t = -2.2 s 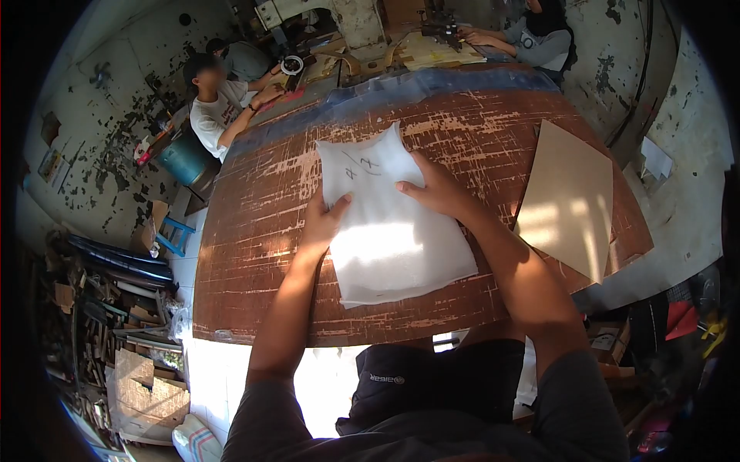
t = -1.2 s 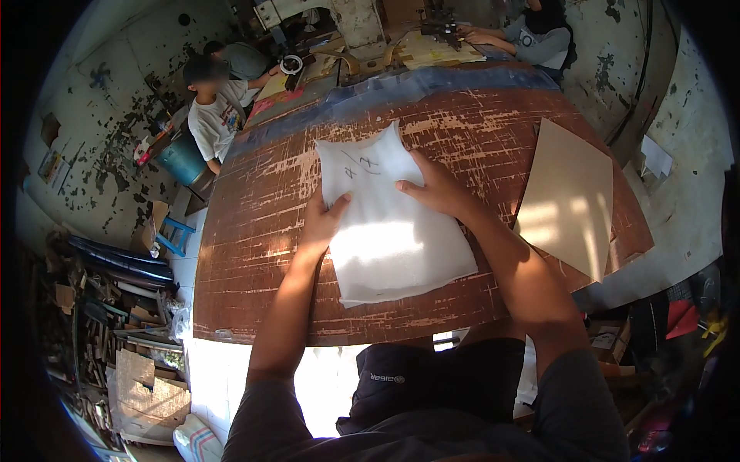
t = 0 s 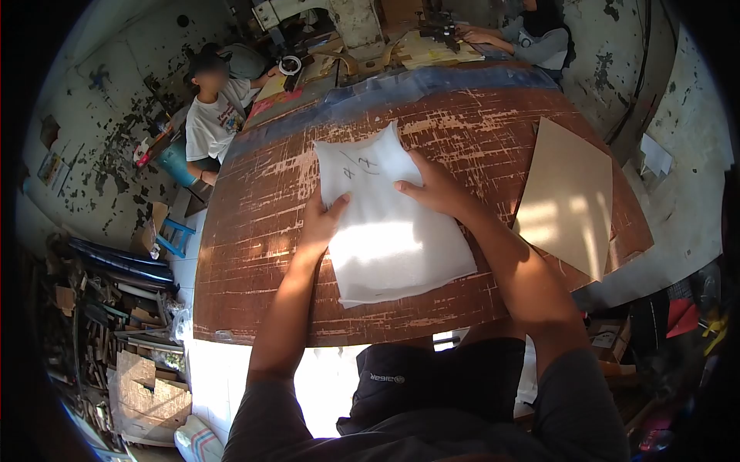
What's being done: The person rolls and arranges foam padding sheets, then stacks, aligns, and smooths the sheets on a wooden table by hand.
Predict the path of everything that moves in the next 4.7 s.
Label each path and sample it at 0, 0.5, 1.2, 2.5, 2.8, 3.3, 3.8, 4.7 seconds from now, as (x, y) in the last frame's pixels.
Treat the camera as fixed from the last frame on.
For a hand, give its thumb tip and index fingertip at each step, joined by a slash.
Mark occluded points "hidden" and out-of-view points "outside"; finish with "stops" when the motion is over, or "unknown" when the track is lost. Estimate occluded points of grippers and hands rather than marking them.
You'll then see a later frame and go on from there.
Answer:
left hand: (347, 196)/(346, 183) (347, 196)/(345, 182) (337, 187)/(333, 174) (338, 198)/(320, 172) (337, 196)/(332, 174) (358, 202)/(356, 182) (357, 203)/(355, 183) (351, 197)/(323, 176)
right hand: (398, 185)/(406, 156) (398, 185)/(406, 155) (402, 171)/(410, 143) (413, 163)/(420, 153) (407, 171)/(416, 140) (407, 177)/(415, 137) (385, 196)/(390, 156) (382, 210)/(388, 174)

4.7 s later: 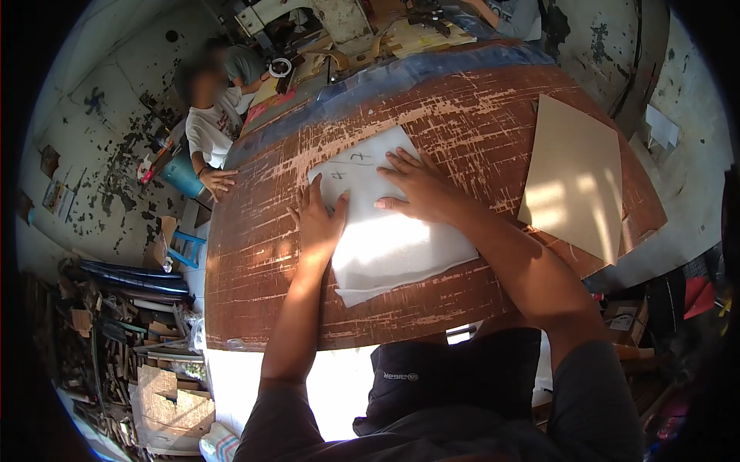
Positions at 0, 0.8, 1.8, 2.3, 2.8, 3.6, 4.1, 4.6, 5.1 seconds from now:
stack of white foam sheets marked 4/7: (386, 215) (385, 215) (385, 215) (384, 214) (383, 215) (383, 214) (384, 213) (372, 199) (375, 206)
left hand: (348, 195)/(318, 176) (338, 198)/(318, 181) (336, 194)/(319, 178) (337, 194)/(328, 175) (333, 192)/(322, 164) (335, 194)/(331, 172) (336, 192)/(332, 174) (324, 186)/(322, 172) (328, 189)/(320, 167)

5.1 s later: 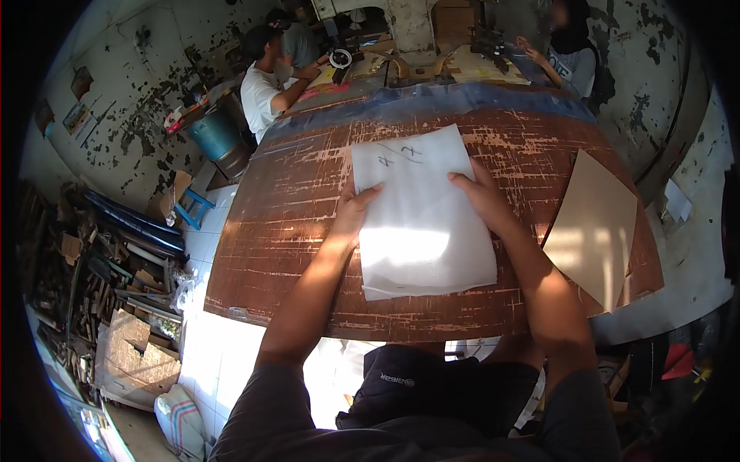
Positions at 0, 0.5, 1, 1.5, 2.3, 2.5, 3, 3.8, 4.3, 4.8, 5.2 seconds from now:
left hand: (380, 186)/(376, 163) (376, 185)/(375, 165) (376, 185)/(379, 170) (375, 183)/(382, 172) stops
right hand: (452, 175)/(448, 160) (456, 180)/(449, 162) (455, 183)/(451, 171) (452, 179)/(451, 165) (446, 185)/(445, 164) (446, 186)/(446, 166) (446, 186)/(445, 166) (444, 186)/(446, 165) (445, 186)/(447, 167) (443, 189)/(445, 165) (453, 186)/(448, 163)

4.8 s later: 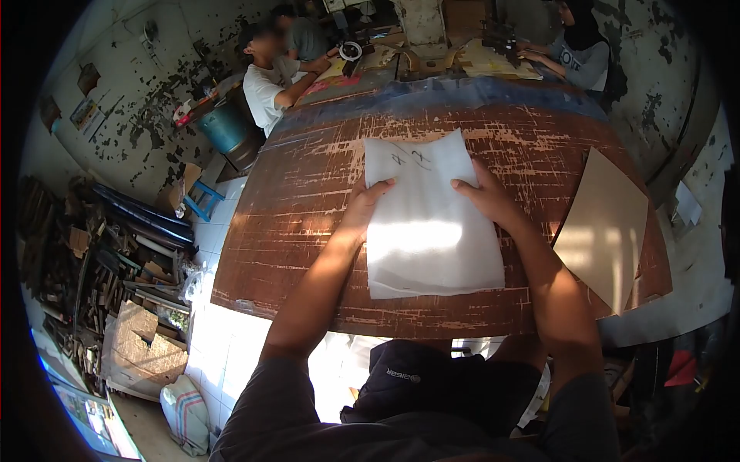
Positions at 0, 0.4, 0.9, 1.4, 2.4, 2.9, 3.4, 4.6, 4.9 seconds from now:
stack of white foam sheets marked 4/7: (428, 215) (432, 211) (436, 193) (430, 186) (431, 182) (430, 181) (428, 185) (433, 187) (436, 204)
left hand: (391, 180)/(396, 170) (393, 181)/(393, 169) (397, 181)/(397, 160) (392, 180)/(385, 156) (387, 177)/(385, 159) (387, 178)/(386, 159) (386, 177)/(392, 164) (399, 184)/(402, 170) (391, 190)/(393, 183)
right hand: (454, 184)/(456, 160) (464, 181)/(459, 158) (477, 164)/(481, 147) (473, 165)/(471, 149) (470, 174)/(465, 162) (470, 173)/(465, 154) (468, 180)/(466, 158) (465, 171)/(462, 164) (470, 173)/(466, 163)

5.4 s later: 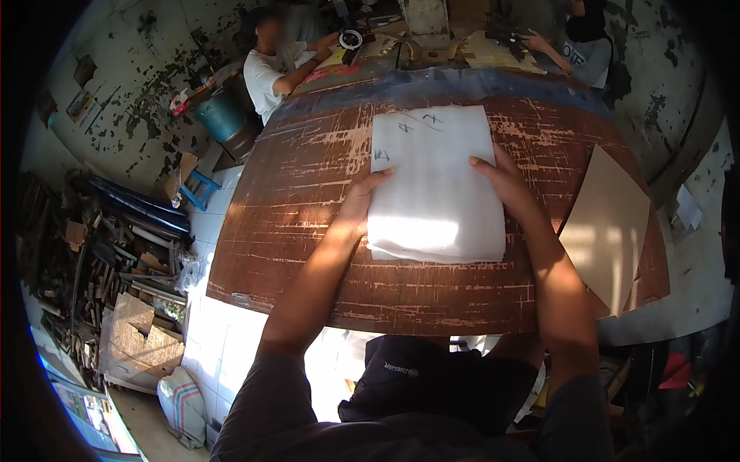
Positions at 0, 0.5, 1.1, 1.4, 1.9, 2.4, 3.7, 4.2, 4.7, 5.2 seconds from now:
right hand: (471, 160)/(471, 144) (462, 175)/(467, 146) stops

